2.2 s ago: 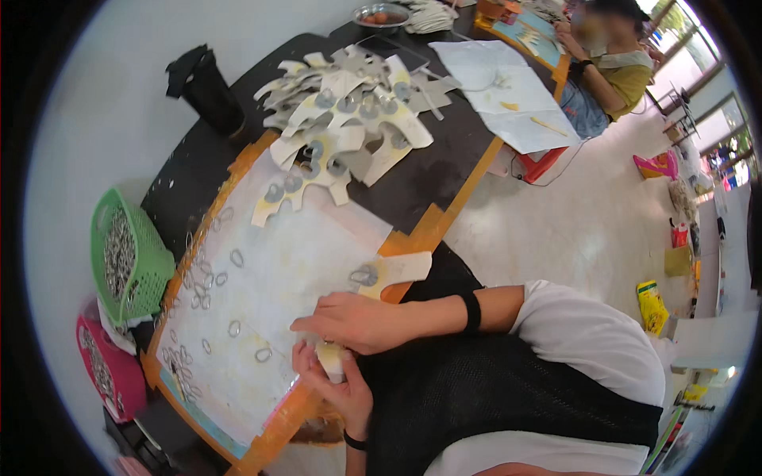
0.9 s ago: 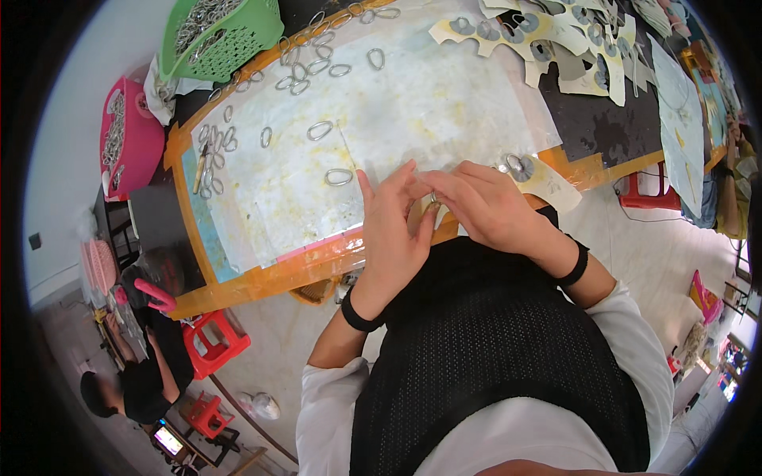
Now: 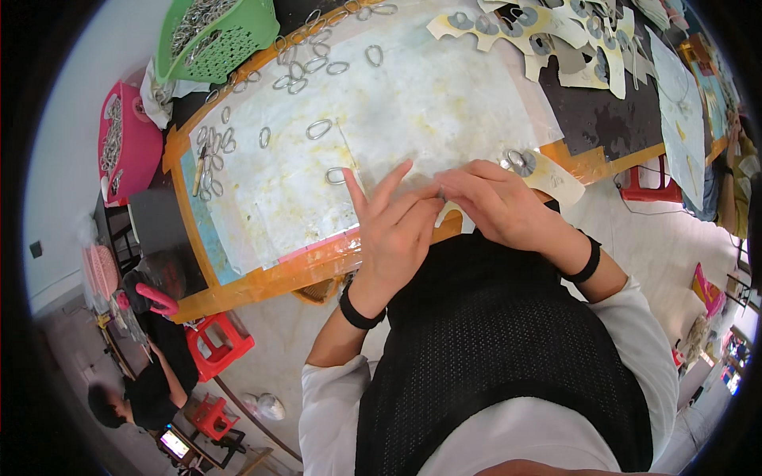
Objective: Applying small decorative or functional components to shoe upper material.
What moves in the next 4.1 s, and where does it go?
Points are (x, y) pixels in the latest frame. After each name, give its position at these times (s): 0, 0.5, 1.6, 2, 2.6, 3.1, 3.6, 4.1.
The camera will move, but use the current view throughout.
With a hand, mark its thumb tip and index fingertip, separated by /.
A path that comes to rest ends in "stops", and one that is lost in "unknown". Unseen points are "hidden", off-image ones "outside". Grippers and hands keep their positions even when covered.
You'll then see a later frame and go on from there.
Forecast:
left hand: (434, 206)/(439, 204) (436, 207)/(436, 172) (446, 210)/(449, 205) (423, 214)/(437, 199) (423, 208)/(430, 199) (426, 245)/(439, 210) (431, 216)/(423, 180) (433, 205)/(424, 180)
right hand: (470, 203)/(440, 177) (471, 207)/(448, 176) (483, 214)/(466, 182) (485, 224)/(464, 184) (484, 218)/(471, 184) (470, 237)/(457, 213) (474, 202)/(474, 173) (476, 200)/(473, 173)

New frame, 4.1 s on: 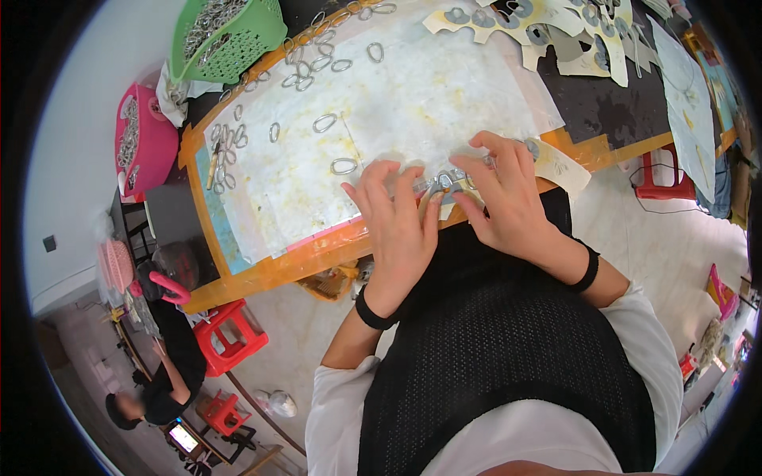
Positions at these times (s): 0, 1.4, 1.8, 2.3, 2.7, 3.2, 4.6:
cream shoe upper piece with metal rings: (462, 187) (462, 187) (447, 189) (442, 188) (439, 184) (446, 209) (467, 178)
left hand: (432, 196)/(421, 171) (431, 182)/(436, 185) (333, 203)/(381, 155) (426, 186)/(392, 163) (428, 186)/(391, 166) (432, 223)/(383, 183) (455, 196)/(459, 192)
right hand: (473, 190)/(467, 163) (478, 169)/(463, 120) (455, 189)/(445, 166) (457, 184)/(449, 166) (456, 183)/(454, 164) (466, 188)/(470, 183) (490, 187)/(465, 171)

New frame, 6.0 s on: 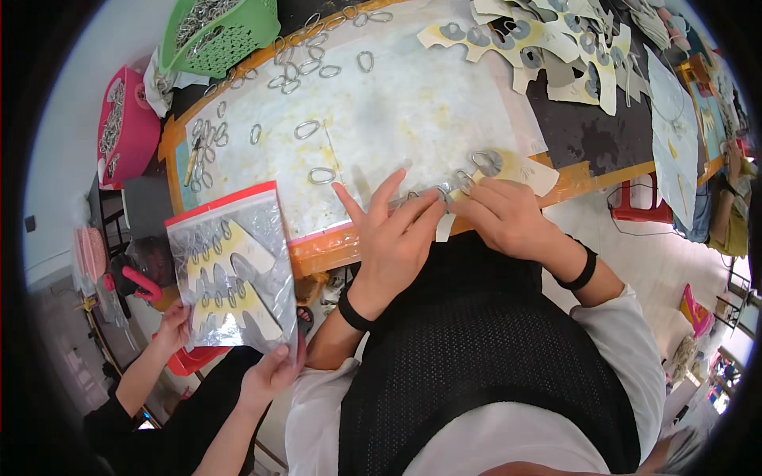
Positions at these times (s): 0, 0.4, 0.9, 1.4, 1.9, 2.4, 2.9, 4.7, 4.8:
left hand: (433, 211)/(440, 205) (432, 219)/(445, 206) (433, 214)/(446, 204) (432, 214)/(444, 203) (432, 211)/(441, 205) (436, 209)/(450, 186) (423, 219)/(426, 202) (427, 207)/(430, 192) (429, 208)/(432, 192)
right hand: (473, 217)/(462, 203) (467, 213)/(445, 203) (478, 205)/(459, 186) (473, 204)/(454, 183) (471, 210)/(460, 190) (471, 215)/(465, 195) (470, 216)/(450, 198) (452, 203)/(450, 195) (452, 202)/(450, 195)

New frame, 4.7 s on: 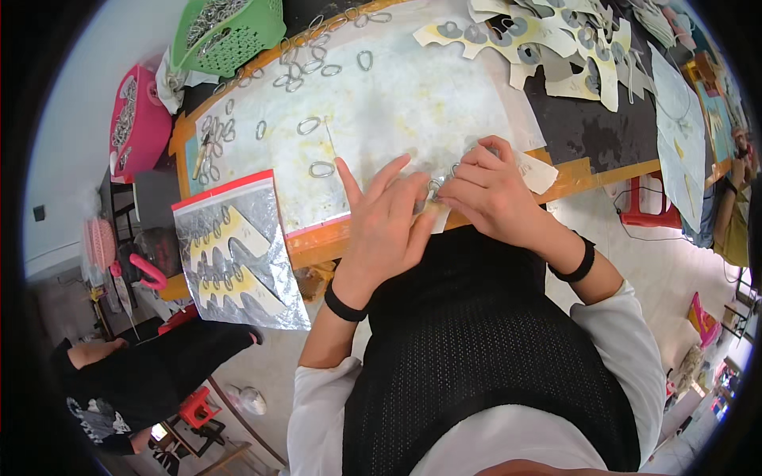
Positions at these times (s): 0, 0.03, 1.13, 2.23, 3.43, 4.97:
cream shoe upper piece with metal rings: (441, 190) (440, 191) (451, 194) (456, 205) (508, 245) (448, 222)
left hand: (428, 202)/(432, 187) (431, 203)/(433, 187) (426, 215)/(436, 208) (432, 232)/(447, 214) (493, 240)/(502, 251) (443, 212)/(451, 206)
right hand: (454, 199)/(452, 191) (454, 198)/(452, 190) (470, 215)/(463, 203) (469, 203)/(471, 189) (524, 249)/(532, 250) (457, 166)/(439, 186)

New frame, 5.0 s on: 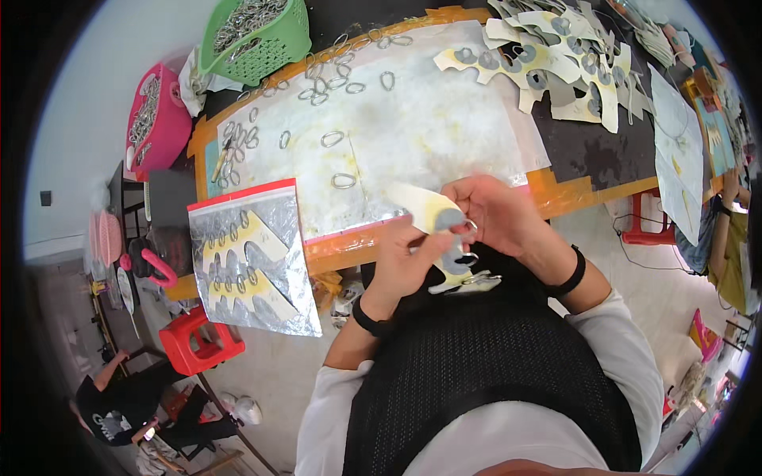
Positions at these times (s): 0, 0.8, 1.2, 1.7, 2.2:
cream shoe upper piece with metal rings: (448, 238) (440, 216) (437, 209) (437, 206) (458, 209)
left hand: (443, 228)/(451, 223) (436, 219)/(409, 183) (434, 215)/(402, 185) (442, 222)/(406, 187) (454, 231)/(435, 196)
right hand: (456, 186)/(440, 204) (458, 209)/(456, 169) (464, 211)/(460, 201) (464, 214)/(463, 203) (482, 205)/(478, 200)

